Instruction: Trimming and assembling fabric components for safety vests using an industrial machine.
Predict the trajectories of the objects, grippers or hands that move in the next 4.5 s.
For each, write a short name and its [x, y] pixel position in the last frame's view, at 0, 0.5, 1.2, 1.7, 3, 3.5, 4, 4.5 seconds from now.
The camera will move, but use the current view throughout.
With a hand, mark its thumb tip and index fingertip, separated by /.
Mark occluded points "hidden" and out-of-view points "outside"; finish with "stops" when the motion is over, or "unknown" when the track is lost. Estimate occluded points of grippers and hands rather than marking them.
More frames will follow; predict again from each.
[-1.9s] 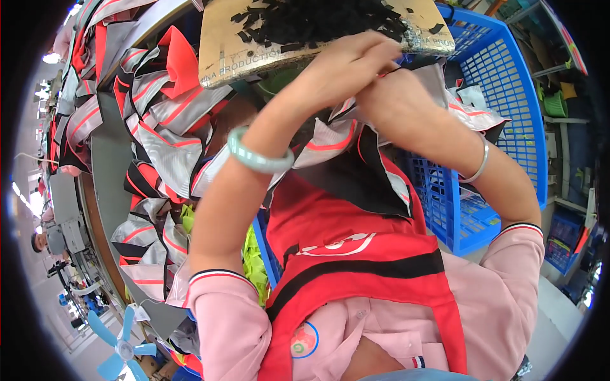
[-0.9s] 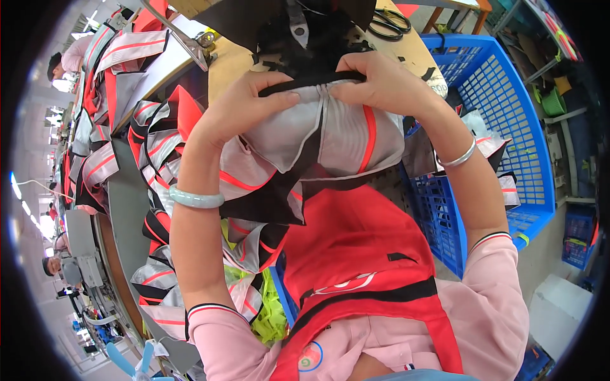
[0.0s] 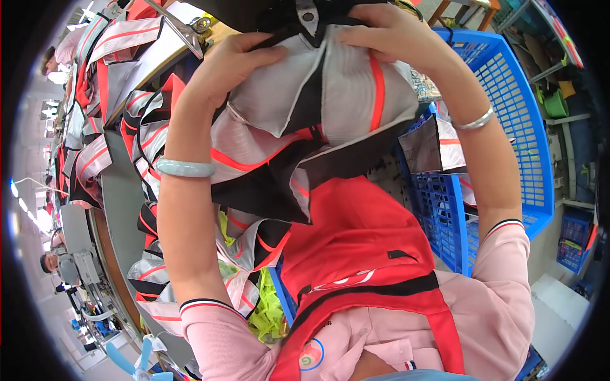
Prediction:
grey and black fabric piece with orange stripe: [310, 114] [335, 188] [395, 199] [335, 154] [321, 208] [333, 202] [337, 163] [328, 127]
left hand: [285, 59]/[282, 49] [391, 143]/[373, 144] [337, 171]/[325, 163] [297, 98]/[278, 75] [381, 168]/[365, 169] [324, 205]/[311, 189] [299, 115]/[293, 118] [284, 61]/[285, 67]
right hand: [349, 42]/[353, 39] [354, 174]/[343, 155] [384, 151]/[383, 138] [343, 70]/[344, 73] [351, 205]/[341, 189] [367, 202]/[374, 191] [377, 102]/[375, 96] [342, 49]/[346, 48]

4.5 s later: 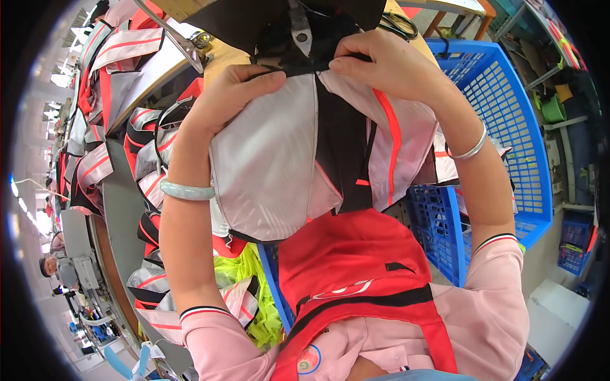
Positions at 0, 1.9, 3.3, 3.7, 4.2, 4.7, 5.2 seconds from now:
grey and black fabric piece with orange stripe: [324, 143] [476, 220] [504, 175] stops
grey and red fabric piece with black binding: hidden [288, 208] [327, 187] [315, 157] [312, 148] [323, 213] [346, 227]
left hand: [281, 78]/[283, 83] [375, 227]/[367, 227] [303, 131]/[306, 118] [294, 80]/[293, 85] [292, 63]/[288, 65] [331, 141]/[323, 134] [340, 179]/[342, 157]
right hand: [338, 66]/[342, 64] [543, 131]/[525, 107] [347, 131]/[356, 112] [333, 88]/[341, 79] [326, 70]/[334, 66] [354, 217]/[348, 186] [369, 177]/[371, 167]

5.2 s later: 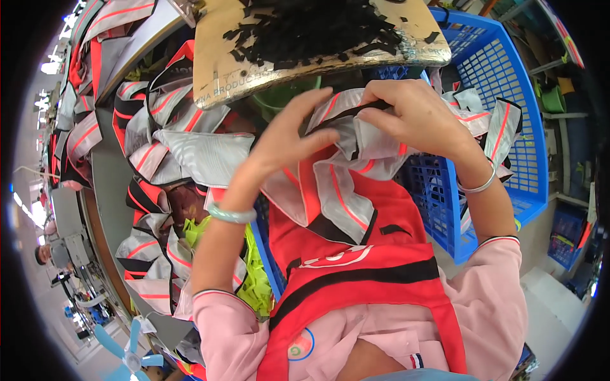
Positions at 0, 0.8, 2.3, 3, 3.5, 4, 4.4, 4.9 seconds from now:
grey and red fabric piece with black binding: [338, 171] [304, 131] [346, 193] [339, 138] [322, 99] [321, 89] [324, 86] [328, 138]
left hand: [332, 120]/[335, 99] [279, 48]/[279, 39] [361, 96]/[357, 95] [306, 64]/[297, 57] [279, 21]/[278, 18] [278, 7]/[278, 8] [278, 2]/[277, 2] [245, 41]/[249, 41]
right hand: [364, 115]/[366, 106] [331, 43]/[340, 30] [334, 135]/[327, 122] [360, 55]/[366, 40] [323, 13]/[328, 8] outside outside [425, 23]/[422, 24]

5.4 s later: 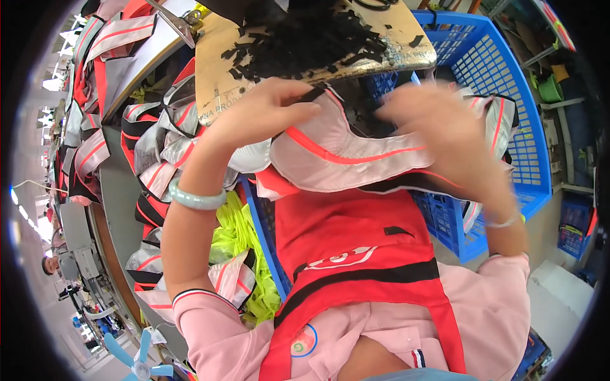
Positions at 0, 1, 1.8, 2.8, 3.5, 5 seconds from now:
grey and red fabric piece with black binding: [334, 157] [351, 243] [321, 174] [339, 201] [352, 194] [342, 235]
left hand: [317, 106]/[307, 107] [350, 237]/[348, 225] [295, 180]/[285, 168] [314, 194]/[309, 187] [346, 160]/[330, 154] [335, 249]/[324, 216]
right hand: [422, 133]/[412, 110] [379, 237]/[381, 215] [340, 152]/[318, 136] [344, 183]/[332, 149] [356, 220]/[346, 212] [357, 233]/[346, 224]

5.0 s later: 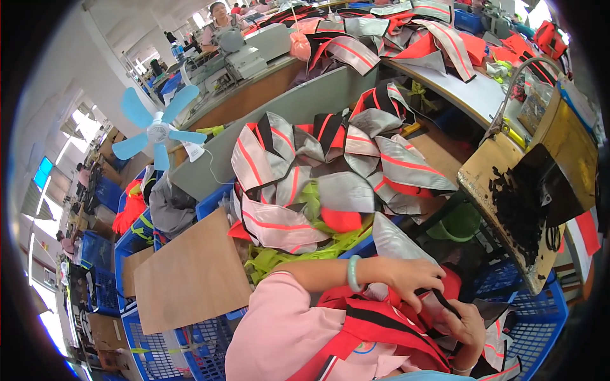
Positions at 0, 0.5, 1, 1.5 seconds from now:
grey and red fabric piece with black binding: [434, 307] [443, 303] [447, 302] [445, 306]
left hand: [419, 308]/[439, 288] [449, 293]/[447, 285] [478, 297]/[472, 291] [458, 298]/[460, 292]
right hand: [445, 313]/[442, 304] [472, 306]/[468, 302] [484, 304]/[487, 297] [471, 312]/[472, 308]

